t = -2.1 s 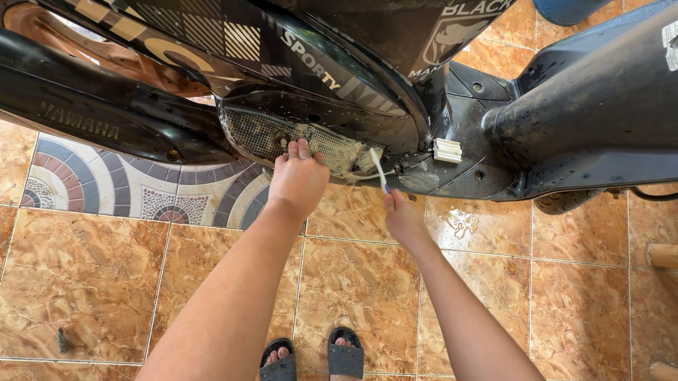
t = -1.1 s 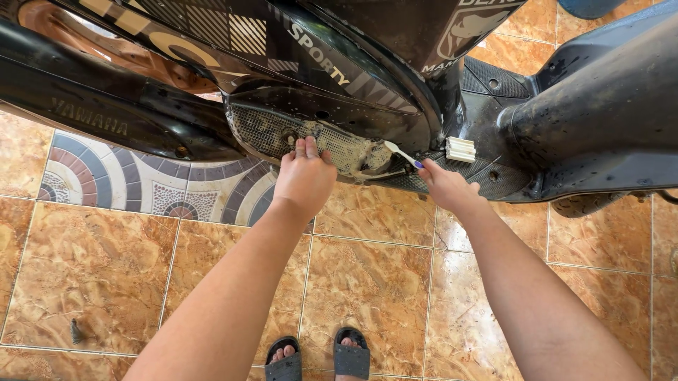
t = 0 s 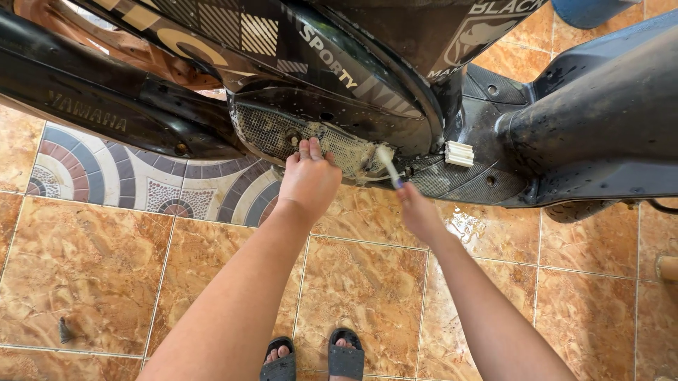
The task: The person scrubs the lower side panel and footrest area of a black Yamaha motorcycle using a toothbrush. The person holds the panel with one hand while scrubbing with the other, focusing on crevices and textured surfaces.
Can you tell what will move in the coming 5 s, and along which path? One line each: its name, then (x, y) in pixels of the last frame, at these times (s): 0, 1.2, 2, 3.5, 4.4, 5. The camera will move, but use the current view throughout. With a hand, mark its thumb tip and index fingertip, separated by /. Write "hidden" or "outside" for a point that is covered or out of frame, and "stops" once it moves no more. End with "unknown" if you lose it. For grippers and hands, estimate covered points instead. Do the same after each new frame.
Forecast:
white and purple toothbrush: (397, 181) (404, 177) (394, 182) (408, 177) (409, 166) (397, 189)
right hand: (396, 192)/(395, 201) (404, 186)/(404, 197) (393, 195)/(391, 205) (407, 185)/(406, 195) (413, 174)/(415, 183) (399, 199)/(398, 208)

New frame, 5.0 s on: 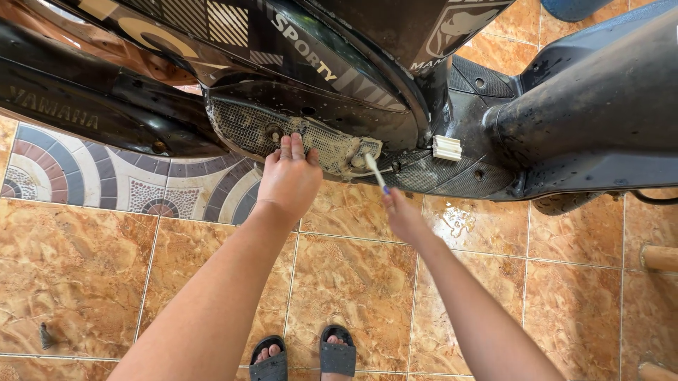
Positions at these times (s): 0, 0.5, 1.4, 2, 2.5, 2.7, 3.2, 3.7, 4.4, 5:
white and purple toothbrush: (385, 187) (390, 167) (370, 168) (328, 202) (342, 184) (338, 199) (343, 184) (329, 200) (353, 197) (375, 185)
right hand: (386, 197)/(386, 207) (393, 174)/(396, 185) (372, 177)/(382, 188) (322, 201)/(317, 230) (334, 187)/(329, 213) (330, 202)/(325, 223) (334, 192)/(331, 210) (321, 208)/(323, 220) (353, 196)/(341, 220) (376, 192)/(365, 212)

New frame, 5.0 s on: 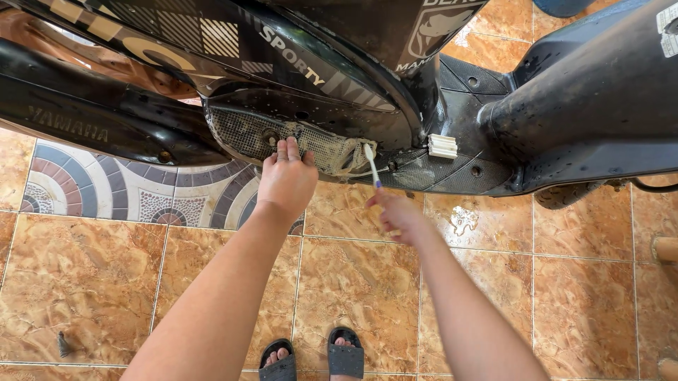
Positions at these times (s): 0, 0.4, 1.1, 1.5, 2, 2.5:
white and purple toothbrush: (377, 183) (395, 165) (378, 178) (385, 177) (379, 171) (374, 188)
right hand: (378, 190)/(368, 210) (397, 169)/(392, 183) (387, 185)/(381, 197) (386, 182)/(383, 197) (386, 179)/(384, 191) (378, 194)/(373, 208)

